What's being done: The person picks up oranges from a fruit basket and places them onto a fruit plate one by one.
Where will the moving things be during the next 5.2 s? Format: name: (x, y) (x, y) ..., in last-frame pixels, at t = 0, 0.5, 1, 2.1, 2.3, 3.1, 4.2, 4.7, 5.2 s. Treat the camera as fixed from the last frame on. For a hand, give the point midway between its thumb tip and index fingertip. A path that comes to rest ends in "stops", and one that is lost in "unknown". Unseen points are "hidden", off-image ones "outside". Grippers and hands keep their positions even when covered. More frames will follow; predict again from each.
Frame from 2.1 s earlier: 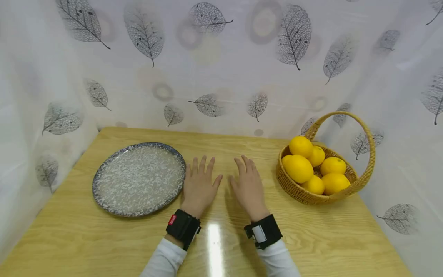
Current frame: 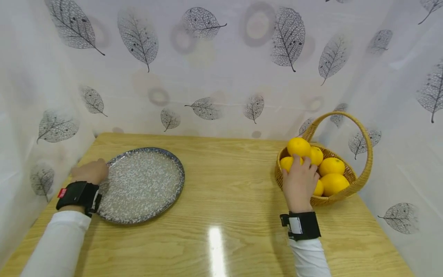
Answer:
speckled gray plate: (138, 185) hidden hidden (198, 192) (204, 194) (219, 195) stops
orange: (297, 169) (297, 169) (297, 169) (297, 169) (297, 169) (297, 169) (295, 167) (294, 166) (263, 149)
right hand: (290, 163) (290, 164) (290, 163) (290, 164) (290, 164) (291, 163) (293, 164) (292, 163) (259, 148)

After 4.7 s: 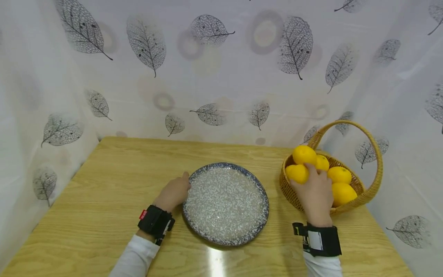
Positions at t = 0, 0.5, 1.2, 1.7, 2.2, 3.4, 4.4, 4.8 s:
orange: (300, 175) (269, 157) (219, 167) stops
right hand: (298, 171) (265, 156) (215, 168) (211, 172) (210, 171) (212, 171) (259, 150) (292, 143)

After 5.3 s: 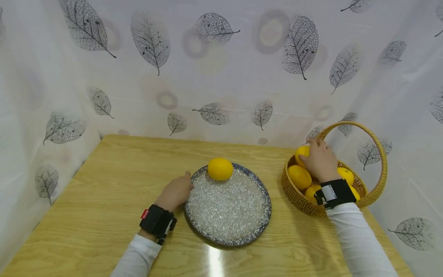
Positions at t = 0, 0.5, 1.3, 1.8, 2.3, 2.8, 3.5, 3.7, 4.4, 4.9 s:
orange: (306, 157) (305, 156) (303, 155) (299, 153) (300, 153) (298, 154) (284, 153) (276, 153) (258, 159) (247, 166)
right hand: (306, 149) (307, 154) (303, 154) (299, 153) (299, 154) (298, 154) (284, 153) (276, 153) (257, 159) (245, 167)

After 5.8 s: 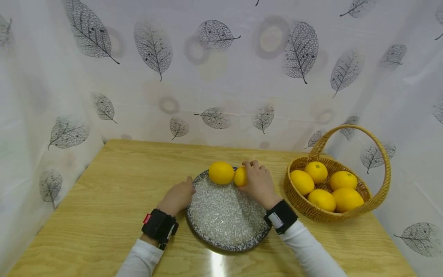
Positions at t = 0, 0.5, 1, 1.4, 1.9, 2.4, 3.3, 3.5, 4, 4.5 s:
right hand: (240, 176) (240, 177) (241, 179) (241, 179) (241, 179) (240, 180) (244, 172) (250, 168) (276, 161) (293, 163)

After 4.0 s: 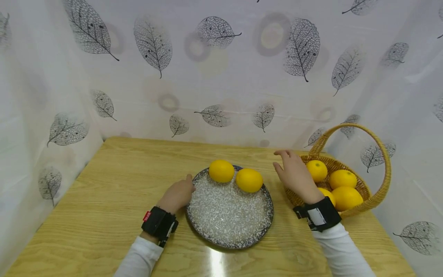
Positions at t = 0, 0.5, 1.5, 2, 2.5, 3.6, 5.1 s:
orange: (302, 180) (302, 180) (300, 179) (300, 178) (300, 178) (301, 173) (275, 170)
right hand: (276, 159) (293, 161) (297, 174) (296, 175) (296, 175) (299, 171) (272, 169)

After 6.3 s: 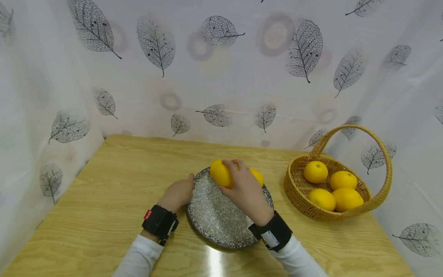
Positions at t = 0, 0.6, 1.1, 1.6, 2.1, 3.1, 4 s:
orange: (225, 175) (211, 182) (207, 186) stops
right hand: (220, 175) (205, 183) (201, 188) (200, 191) (201, 190) (204, 191) (205, 191)

